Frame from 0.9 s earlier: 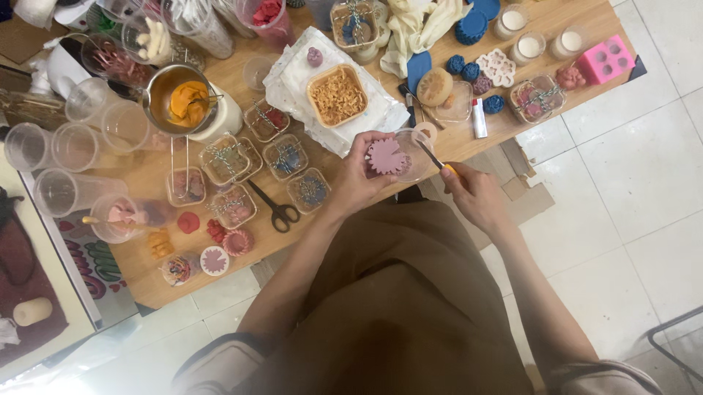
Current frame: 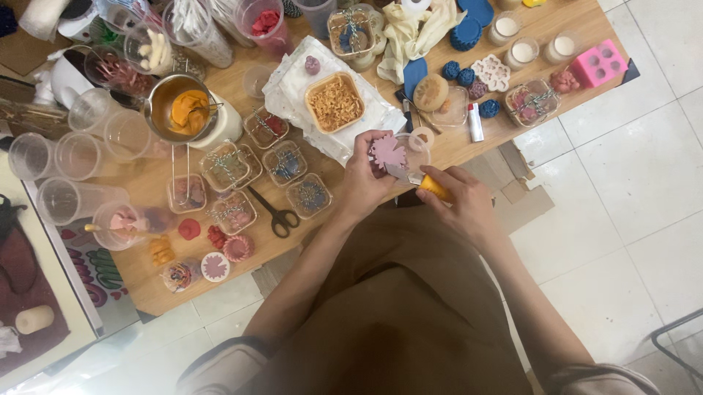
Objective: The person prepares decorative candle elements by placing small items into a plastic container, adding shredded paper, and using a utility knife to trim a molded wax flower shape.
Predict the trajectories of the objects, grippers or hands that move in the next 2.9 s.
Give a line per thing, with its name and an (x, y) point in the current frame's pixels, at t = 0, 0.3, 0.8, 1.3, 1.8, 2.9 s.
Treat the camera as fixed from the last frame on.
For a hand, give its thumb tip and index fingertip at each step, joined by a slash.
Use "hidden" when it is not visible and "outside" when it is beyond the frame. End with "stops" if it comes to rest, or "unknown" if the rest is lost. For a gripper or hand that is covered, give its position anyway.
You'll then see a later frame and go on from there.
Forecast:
yellow-handled utility knife: (426, 183) (432, 178) (429, 186) (430, 182) (435, 176) (442, 162)
right hand: (420, 192)/(424, 167) (423, 187)/(431, 163) (423, 195)/(426, 169) (421, 192)/(427, 166) (428, 182)/(434, 161) (441, 166)/(444, 174)

